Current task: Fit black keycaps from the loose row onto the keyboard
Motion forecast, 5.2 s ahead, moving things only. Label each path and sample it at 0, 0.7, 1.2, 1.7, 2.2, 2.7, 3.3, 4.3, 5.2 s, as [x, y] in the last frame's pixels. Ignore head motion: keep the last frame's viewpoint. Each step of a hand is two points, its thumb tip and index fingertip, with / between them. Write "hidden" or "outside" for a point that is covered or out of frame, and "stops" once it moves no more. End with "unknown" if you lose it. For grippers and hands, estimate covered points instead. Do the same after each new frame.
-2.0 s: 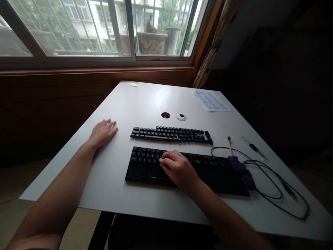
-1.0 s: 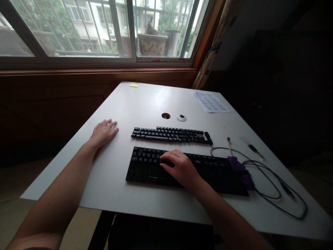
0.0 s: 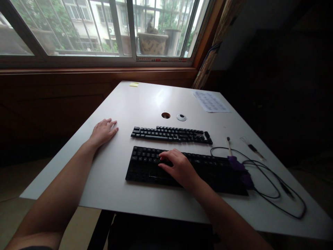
right hand: [161, 165]/[160, 158] [160, 165]/[159, 164] [161, 166]/[160, 166] [163, 177]/[158, 166] [163, 176]/[159, 166] [164, 174]/[159, 168] [167, 170]/[160, 164] [166, 130]/[160, 127] [159, 124]/[156, 124]

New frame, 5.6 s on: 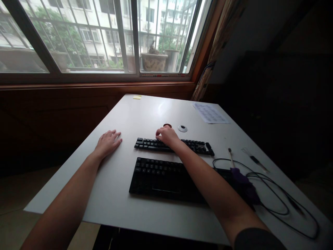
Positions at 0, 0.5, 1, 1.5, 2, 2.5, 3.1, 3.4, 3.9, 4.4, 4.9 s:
black keycap: [157, 137] [156, 134] [166, 154] [174, 171] [173, 171] [169, 174] [169, 175] [169, 175] [170, 176] [168, 174] [172, 171]
right hand: [157, 137]/[157, 137] [156, 134]/[155, 133] [167, 159]/[167, 150] [173, 174]/[171, 167] [174, 174]/[171, 169] [169, 178]/[165, 177] [169, 177]/[166, 176] [169, 176]/[167, 177] [171, 178]/[169, 179] [169, 177]/[166, 174] [173, 173]/[169, 168]

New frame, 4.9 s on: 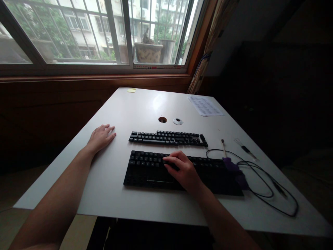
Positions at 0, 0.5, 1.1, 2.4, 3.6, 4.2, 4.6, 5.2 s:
right hand: [167, 164]/[163, 159] [168, 163]/[171, 163] [167, 165]/[165, 161] [163, 170]/[159, 169] [161, 170]/[156, 165] [161, 171]/[157, 167] [161, 170]/[157, 166] [163, 169]/[156, 165]

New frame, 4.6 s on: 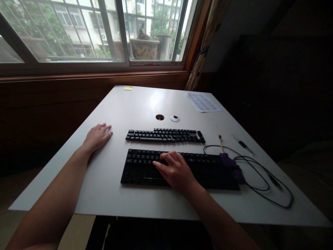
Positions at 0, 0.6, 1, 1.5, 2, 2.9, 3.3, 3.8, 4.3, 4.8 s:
right hand: [159, 167]/[154, 163] [160, 166]/[154, 162] [161, 168]/[158, 167] [162, 167]/[156, 165] [165, 164]/[160, 162] [160, 173]/[151, 167] [160, 172]/[150, 166] [162, 168]/[153, 163] [160, 132]/[156, 127] [160, 131]/[154, 127]

